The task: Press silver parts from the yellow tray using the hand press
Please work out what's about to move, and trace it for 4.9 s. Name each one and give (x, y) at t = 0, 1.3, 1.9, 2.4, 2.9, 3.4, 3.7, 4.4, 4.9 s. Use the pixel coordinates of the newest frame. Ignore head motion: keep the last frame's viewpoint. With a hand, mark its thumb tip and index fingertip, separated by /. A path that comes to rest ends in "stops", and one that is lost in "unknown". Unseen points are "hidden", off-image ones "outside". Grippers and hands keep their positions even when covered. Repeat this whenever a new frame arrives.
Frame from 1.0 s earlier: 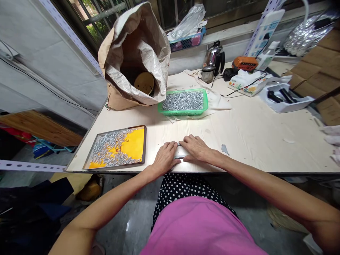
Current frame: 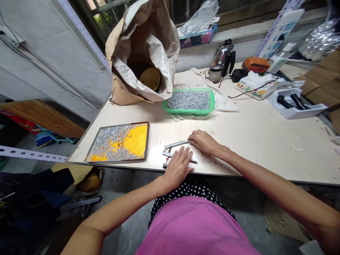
silver hand press pliers: (174, 152) (170, 155) (170, 155) (170, 153) (171, 152) (171, 151) (171, 151) (171, 153) (181, 154)
small silver pin: hidden hidden hidden (148, 137) (162, 159) (163, 159) (163, 160) (163, 162) hidden
left hand: (192, 168)/(193, 154) (148, 143)/(151, 143) (133, 129)/(134, 131) (146, 138)/(149, 137) (164, 157)/(162, 160) (168, 159)/(161, 161) (168, 160)/(163, 161) (166, 160)/(160, 166) (182, 159)/(182, 145)
right hand: (190, 140)/(189, 140) (177, 100)/(174, 100) (180, 156)/(177, 156) (180, 158)/(179, 158) (181, 157)/(181, 158) (181, 157)/(182, 157) (181, 159)/(180, 156) (184, 158)/(181, 144) (184, 160)/(182, 144)

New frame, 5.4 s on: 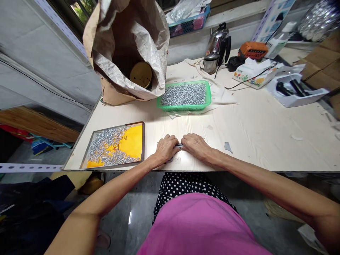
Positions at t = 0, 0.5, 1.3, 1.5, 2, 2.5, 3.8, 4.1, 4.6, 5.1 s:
silver hand press pliers: (179, 147) (167, 148) (165, 152) (165, 152) (165, 152) (168, 149) (170, 149) (170, 149) (173, 148) (181, 147)
small silver pin: hidden hidden hidden hidden hidden (141, 144) (163, 159) (163, 159) hidden hidden
left hand: (180, 149)/(177, 146) (193, 167)/(191, 152) (120, 145)/(123, 144) (117, 139)/(120, 141) (120, 136)/(122, 138) (139, 146)/(141, 147) (168, 158)/(161, 162) (169, 158)/(161, 162) (173, 156)/(172, 146) (181, 152)/(179, 145)
right hand: (182, 147)/(184, 146) (184, 132)/(183, 133) (155, 155)/(155, 158) (164, 116)/(163, 114) (172, 145)/(170, 143) (180, 152)/(180, 154) (181, 156)/(176, 136) (180, 155)/(177, 134) (180, 152)/(180, 142) (186, 151)/(186, 146)

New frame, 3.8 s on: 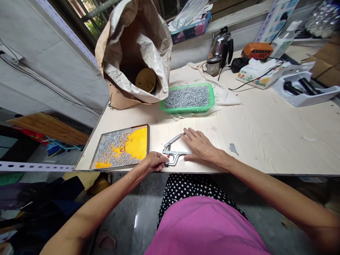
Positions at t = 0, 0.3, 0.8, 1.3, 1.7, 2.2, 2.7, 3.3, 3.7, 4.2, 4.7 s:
silver hand press pliers: (174, 150) (174, 150) (177, 150) (185, 148) (185, 148) (173, 151) (172, 152) (172, 152) (173, 156) (172, 154) (174, 152)
small silver pin: (167, 160) (168, 161) hidden hidden hidden hidden hidden (161, 118) hidden hidden hidden
small silver pin: hidden hidden hidden hidden hidden hidden hidden hidden hidden (134, 143) (163, 155)
left hand: (173, 160)/(166, 163) (173, 159)/(166, 163) (177, 158)/(176, 148) (186, 154)/(183, 147) (185, 150)/(182, 146) (201, 172)/(199, 157) (201, 174)/(197, 156) (186, 166)/(185, 157) (122, 147)/(125, 149) (133, 144)/(135, 145) (162, 158)/(163, 160)
right hand: (185, 158)/(180, 138) (184, 157)/(181, 136) (184, 153)/(184, 144) (190, 152)/(190, 147) (189, 149)/(189, 146) (188, 133)/(189, 133) (166, 160)/(168, 162) (161, 119)/(162, 119) (178, 125)/(176, 121) (183, 157)/(183, 158) (185, 156)/(186, 156)

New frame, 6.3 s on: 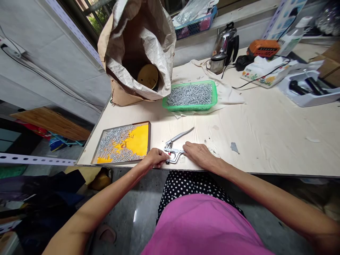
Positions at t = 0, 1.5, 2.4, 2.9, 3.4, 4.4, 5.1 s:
silver hand press pliers: (175, 148) (188, 149) (173, 151) (174, 153) (173, 153) (170, 149) (170, 149)
left hand: (172, 156)/(165, 161) (187, 154)/(187, 145) (201, 172)/(199, 156) (202, 176)/(196, 157) (200, 169)/(199, 156) (139, 152)/(137, 138) (124, 133)/(124, 126)
right hand: (185, 153)/(185, 153) (194, 155)/(192, 146) (192, 133)/(192, 133) (168, 163)/(170, 163) (163, 160)/(165, 161) (188, 133)/(185, 126) (190, 146)/(188, 141)

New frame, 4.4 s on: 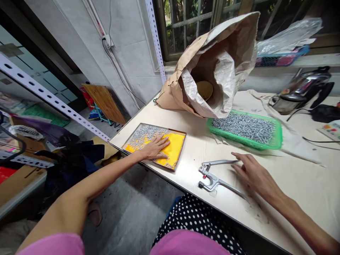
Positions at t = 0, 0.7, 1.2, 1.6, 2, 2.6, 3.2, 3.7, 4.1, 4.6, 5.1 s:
silver hand press pliers: (214, 176) (214, 176) (214, 176) (214, 176) (214, 176) (214, 176) (216, 172) (218, 172) stops
small silver pin: hidden hidden hidden (166, 142) (166, 146) (167, 149) (205, 172) (196, 169) (199, 168) (204, 173) (204, 176)
left hand: (167, 156)/(170, 142) (162, 132)/(164, 125) (167, 147)/(166, 148) (165, 144)/(165, 145) (168, 149)/(166, 150) (168, 153)/(167, 151) (207, 173)/(204, 174) (193, 170)/(193, 171) (199, 171)/(196, 172) (204, 173)/(202, 175) (207, 175)/(203, 178)
right hand: (234, 164)/(231, 154) (232, 181)/(230, 173) (231, 181)/(227, 174) (203, 157)/(198, 153) (166, 146)/(168, 149) (184, 149)/(180, 144) (230, 185)/(226, 183) (234, 185)/(229, 187) stops

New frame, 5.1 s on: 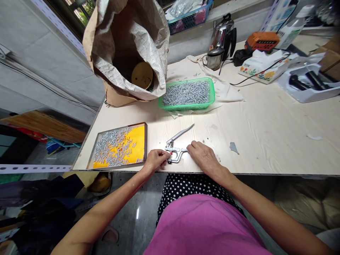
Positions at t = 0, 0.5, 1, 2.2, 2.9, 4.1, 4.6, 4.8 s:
silver hand press pliers: (176, 147) (176, 147) (177, 147) (177, 148) (187, 146) (173, 152) (174, 151) (171, 154)
small silver pin: (170, 156) (170, 157) (170, 157) (170, 157) hidden hidden hidden (167, 112)
left hand: (171, 154)/(169, 158) (172, 156)/(169, 161) (174, 157)/(169, 161) (170, 155)/(166, 161) (188, 152)/(187, 142) (205, 171)/(202, 155) (204, 173)/(202, 162) (169, 156)/(170, 150)
right hand: (192, 150)/(190, 153) (193, 150)/(190, 152) (190, 153)/(185, 131) (191, 151)/(191, 143) (193, 152)/(191, 143) (178, 139)/(177, 139) (160, 155)/(159, 158) (168, 113)/(164, 111)

